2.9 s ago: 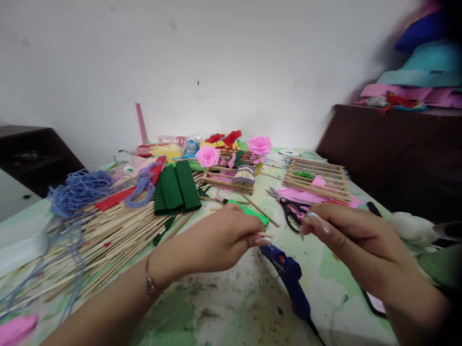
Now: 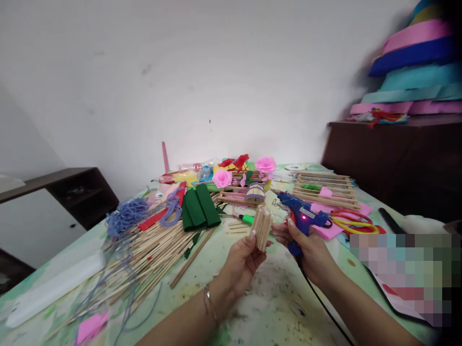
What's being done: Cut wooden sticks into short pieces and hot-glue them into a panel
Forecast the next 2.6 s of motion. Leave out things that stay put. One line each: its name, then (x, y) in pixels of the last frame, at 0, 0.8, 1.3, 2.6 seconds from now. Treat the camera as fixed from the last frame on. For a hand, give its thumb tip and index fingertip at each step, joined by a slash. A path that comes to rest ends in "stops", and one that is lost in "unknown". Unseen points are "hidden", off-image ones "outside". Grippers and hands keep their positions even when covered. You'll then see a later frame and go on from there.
blue hot glue gun: (302, 213) (297, 231) (297, 236) (286, 245)
panel of wooden sticks on clear plastic: (261, 229) (255, 267) (237, 259) (226, 242)
left hand: (257, 231)/(261, 237) (245, 234)/(257, 255) (237, 237)/(235, 249) (219, 224)/(226, 230)
right hand: (284, 219)/(284, 221) (272, 245)/(277, 251) (278, 245)/(277, 245) (269, 256)/(273, 258)

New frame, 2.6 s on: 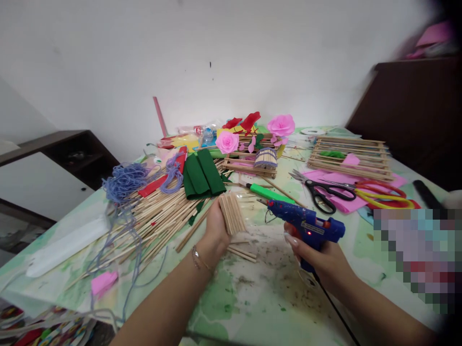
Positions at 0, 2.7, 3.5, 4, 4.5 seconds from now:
blue hot glue gun: (308, 224) (271, 225) (261, 213) (266, 212) (272, 215)
panel of wooden sticks on clear plastic: (232, 213) (219, 213) stops
translucent glue stick: hidden (343, 105) (408, 236) (379, 232) (374, 255)
left hand: (224, 194)/(232, 202) (297, 261)/(285, 264) (285, 249)/(269, 258) stops
right hand: (284, 234)/(287, 234) (325, 113)/(326, 122) (338, 226)/(336, 220) (328, 229)/(325, 222) (324, 241)/(321, 231)

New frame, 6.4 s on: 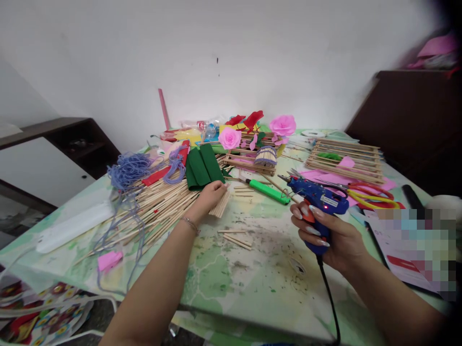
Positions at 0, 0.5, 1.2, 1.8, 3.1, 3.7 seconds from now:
blue hot glue gun: (320, 199) (324, 199) (321, 209) (306, 233) (303, 233) (301, 235)
panel of wooden sticks on clear plastic: (221, 204) (222, 207) (232, 217) (242, 229) stops
right hand: (311, 209)/(306, 214) (310, 214)/(310, 215) (300, 221)/(297, 224) (281, 241)/(284, 242) stops

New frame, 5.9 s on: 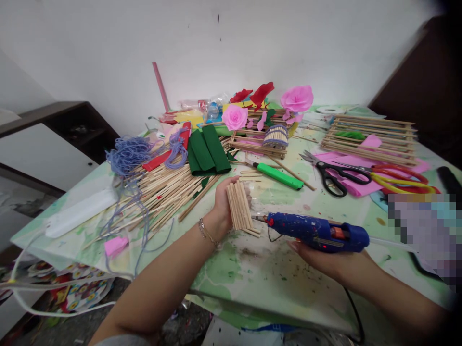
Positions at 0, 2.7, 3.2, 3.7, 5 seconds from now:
blue hot glue gun: (320, 233) (329, 237) (326, 228) (331, 187) (289, 178)
panel of wooden sticks on clear plastic: (239, 206) (238, 204) (238, 204) hidden (262, 259)
translucent glue stick: (386, 243) (405, 254) (397, 248) hidden (378, 201)
right hand: (291, 241)/(299, 245) (292, 242)/(299, 248) (294, 244)/(297, 238) (321, 199)/(304, 196) (352, 193)/(347, 193)

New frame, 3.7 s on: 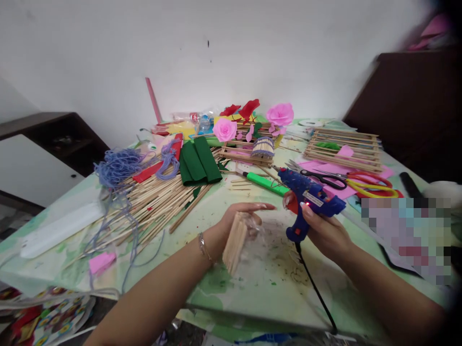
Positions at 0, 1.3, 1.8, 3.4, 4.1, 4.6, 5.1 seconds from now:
blue hot glue gun: (308, 194) (274, 186) (279, 190) hidden (292, 226) stops
panel of wooden sticks on clear plastic: hidden (251, 265) (253, 268) (230, 207) stops
translucent glue stick: hidden (344, 204) (338, 210) hidden (345, 234) stops
right hand: (300, 205)/(287, 202) (323, 199)/(320, 198) (298, 208)/(293, 199) unknown

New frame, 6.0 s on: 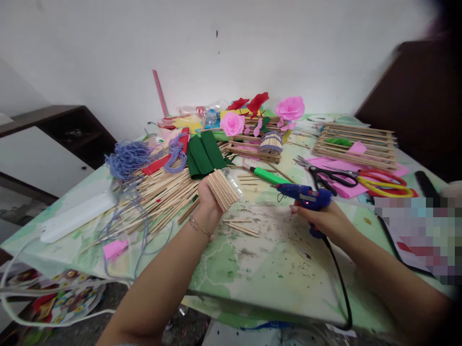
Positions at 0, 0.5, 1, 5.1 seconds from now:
blue hot glue gun: (308, 197) (295, 207) stops
right hand: (289, 208)/(294, 210) (287, 220)/(293, 217) (272, 262)/(271, 271) (266, 229)/(267, 221)

